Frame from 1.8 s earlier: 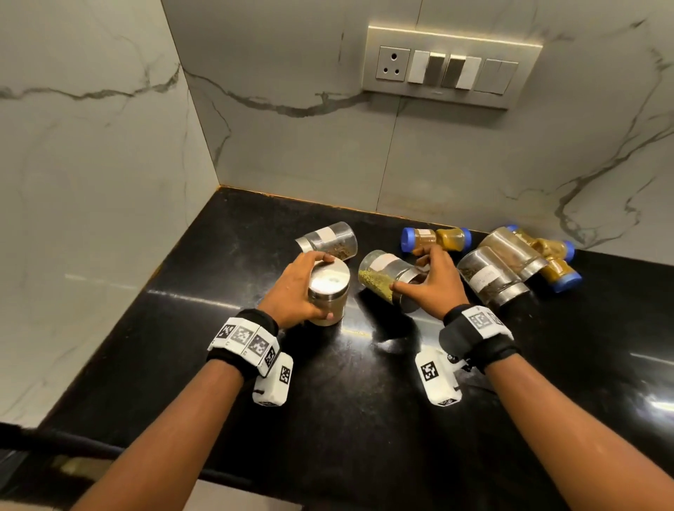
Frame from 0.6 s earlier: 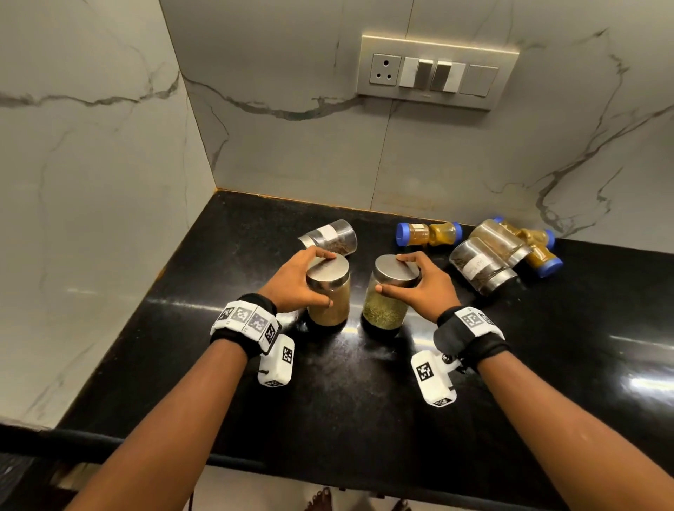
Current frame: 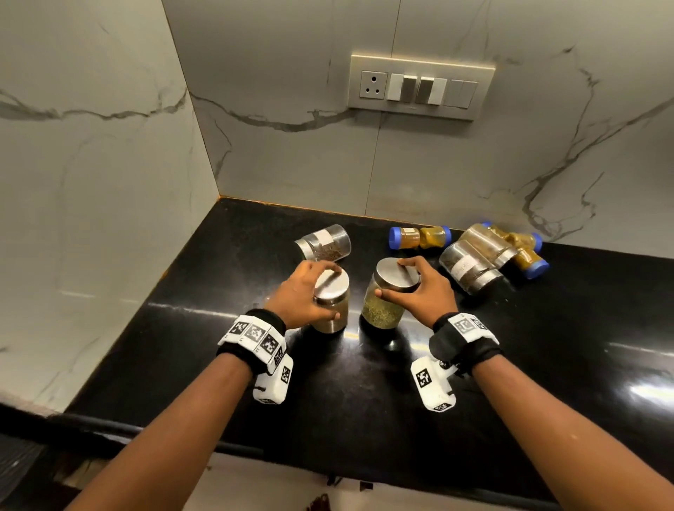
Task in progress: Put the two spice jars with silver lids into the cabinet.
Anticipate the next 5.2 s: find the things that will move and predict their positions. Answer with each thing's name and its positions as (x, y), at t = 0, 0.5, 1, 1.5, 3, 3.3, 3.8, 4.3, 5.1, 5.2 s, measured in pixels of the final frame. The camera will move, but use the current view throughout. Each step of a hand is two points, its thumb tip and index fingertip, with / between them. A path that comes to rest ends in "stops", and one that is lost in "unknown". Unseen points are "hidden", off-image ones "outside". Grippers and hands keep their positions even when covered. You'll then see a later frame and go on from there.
silver-lidded jar of light brown spice: (331, 301) (345, 265) (399, 8) hidden outside outside stops
silver-lidded fennel jar: (389, 294) (414, 267) (565, 48) hidden outside outside stops
left hand: (337, 314)/(338, 270) (361, 263)/(353, 222) outside unknown
right hand: (379, 292)/(397, 264) (402, 268)/(424, 233) outside unknown

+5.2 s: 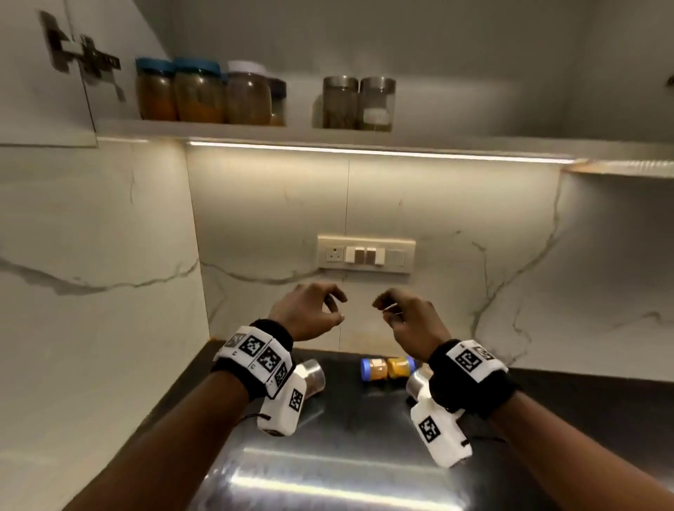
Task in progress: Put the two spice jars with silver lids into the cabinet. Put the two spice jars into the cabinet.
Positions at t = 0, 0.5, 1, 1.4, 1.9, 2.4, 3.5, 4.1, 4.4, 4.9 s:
silver-lidded cloves jar: (311, 377) (305, 372) (313, 373) (363, 368) (372, 387) (362, 395) (341, 381) (349, 330) (366, 291) (398, 132)
silver-lidded black pepper jar: (417, 388) (417, 388) (417, 388) (417, 373) (429, 384) (413, 392) (381, 379) (399, 335) (429, 295) (484, 145)
left hand: (347, 314)/(348, 299) (312, 393)/(304, 362) (316, 394)/(296, 361) (370, 379)/(352, 347) (382, 396)/(372, 360) (367, 409)/(371, 368) (351, 383)/(346, 352) (356, 318)/(356, 296) (373, 274)/(373, 247) (407, 93)/(413, 67)
right hand: (388, 313)/(374, 306) (371, 381)/(368, 372) (375, 395)/(375, 385) (416, 384)/(416, 374) (427, 411)/(449, 379) (410, 406)/(411, 379) (375, 385)/(387, 360) (395, 329)/(403, 302) (421, 280)/(429, 247) (477, 115)/(480, 82)

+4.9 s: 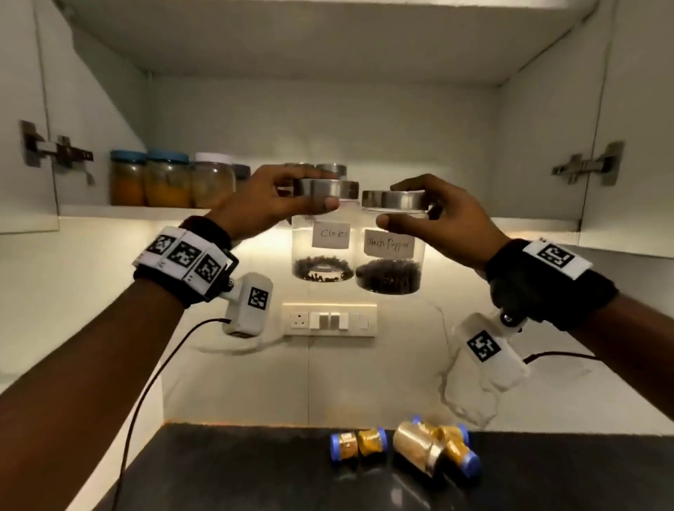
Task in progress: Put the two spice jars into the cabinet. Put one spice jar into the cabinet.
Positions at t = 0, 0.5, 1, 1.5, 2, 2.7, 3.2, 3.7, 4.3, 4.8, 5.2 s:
silver-lidded cloves jar: (324, 231) (316, 144) (297, 178) (292, 185) stops
silver-lidded black pepper jar: (391, 242) (367, 151) (354, 181) (358, 187) (355, 188) (363, 189) stops
silver-lidded cinnamon jar: (418, 448) (418, 448) (418, 448) (418, 448) (418, 448) (418, 448) (418, 448) (417, 447) (416, 445) (411, 448) (393, 469)
left hand: (331, 200)/(338, 179) (325, 118)/(327, 87) (307, 161)/(318, 151) (294, 171)/(304, 160) (293, 174)/(305, 165) (311, 138)/(317, 137) (341, 292)/(350, 287) (354, 464)/(360, 449) (368, 509)/(353, 475) outside/(350, 478) outside/(350, 479)
right hand: (386, 217)/(392, 189) (361, 130)/(377, 108) (352, 168)/(364, 152) (363, 178)/(369, 167) (361, 180)/(366, 167) (367, 146)/(360, 142) (382, 267)/(380, 264) (398, 437)/(400, 436) (424, 474)/(438, 450) (410, 474)/(431, 443) (383, 458)/(397, 438)

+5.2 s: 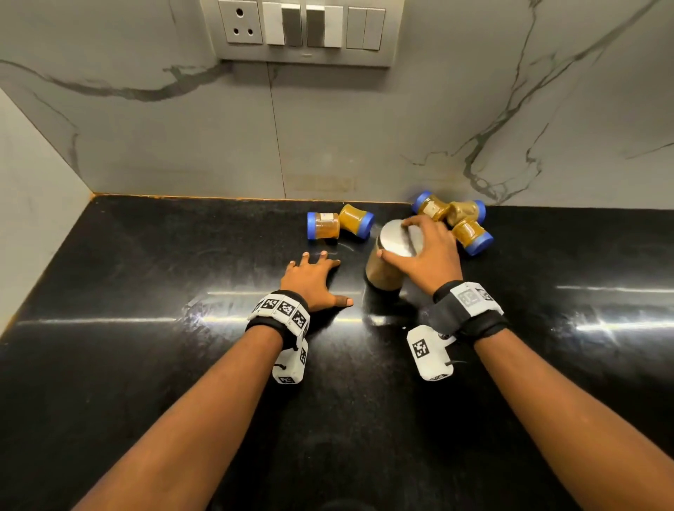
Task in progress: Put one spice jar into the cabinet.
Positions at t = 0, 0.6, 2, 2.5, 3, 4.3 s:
silver-lidded cinnamon jar: (392, 256) (387, 272) (530, 175) hidden hidden hidden
left hand: (351, 302)/(338, 259) (352, 302)/(337, 260) (341, 121)/(320, 125) unknown
right hand: (383, 250)/(405, 224) (372, 278)/(398, 227) (515, 125)/(556, 36) unknown

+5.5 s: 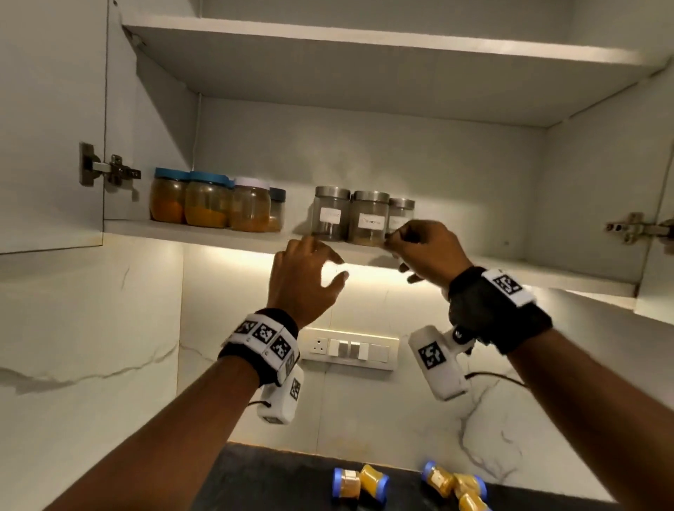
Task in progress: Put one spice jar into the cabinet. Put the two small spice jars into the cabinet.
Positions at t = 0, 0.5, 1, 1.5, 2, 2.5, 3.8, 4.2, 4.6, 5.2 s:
small blue-lidded jar of orange-brown spice: (347, 484) (347, 484) (347, 484) (349, 477) (350, 486) outside outside outside (393, 492) (468, 359)
small blue-lidded jar of yellow spice: (374, 483) (374, 483) (374, 483) (374, 483) (372, 479) (379, 501) outside outside (441, 491) (539, 374)
left hand: (347, 275)/(338, 263) (389, 464)/(384, 447) outside (351, 499)/(339, 466) (354, 506)/(346, 477) outside/(353, 503) outside outside (397, 493)/(393, 469) (466, 355)/(465, 327)
right hand: (382, 239)/(390, 245) (423, 442)/(431, 449) outside (387, 500)/(395, 480) (367, 496)/(378, 476) outside/(373, 484) outside outside (438, 494)/(448, 476) (534, 364)/(534, 351)

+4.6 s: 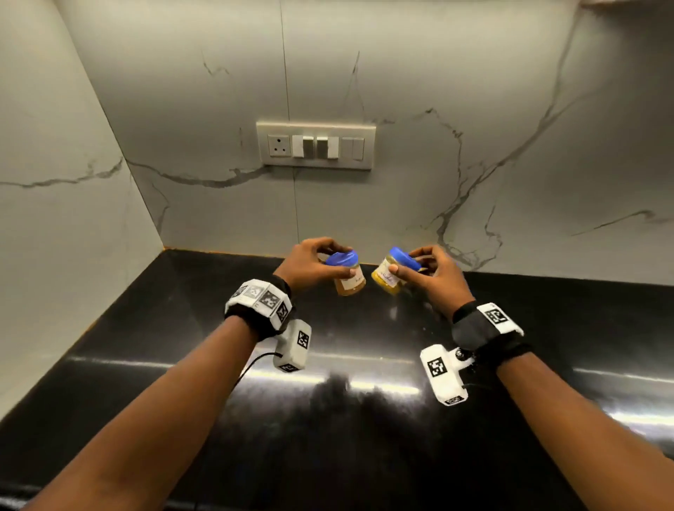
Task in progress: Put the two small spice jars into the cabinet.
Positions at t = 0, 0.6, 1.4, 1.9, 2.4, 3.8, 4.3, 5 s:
small blue-lidded jar of orange-brown spice: (347, 273) (409, 75) outside outside outside outside stops
small blue-lidded jar of yellow spice: (395, 270) (515, 75) outside outside outside outside stops
left hand: (351, 274)/(350, 256) (415, 66)/(421, 20) outside outside outside outside outside (409, 276)/(412, 264)
right hand: (392, 272)/(408, 259) (523, 57)/(534, 58) outside outside outside outside outside (459, 272)/(466, 273)

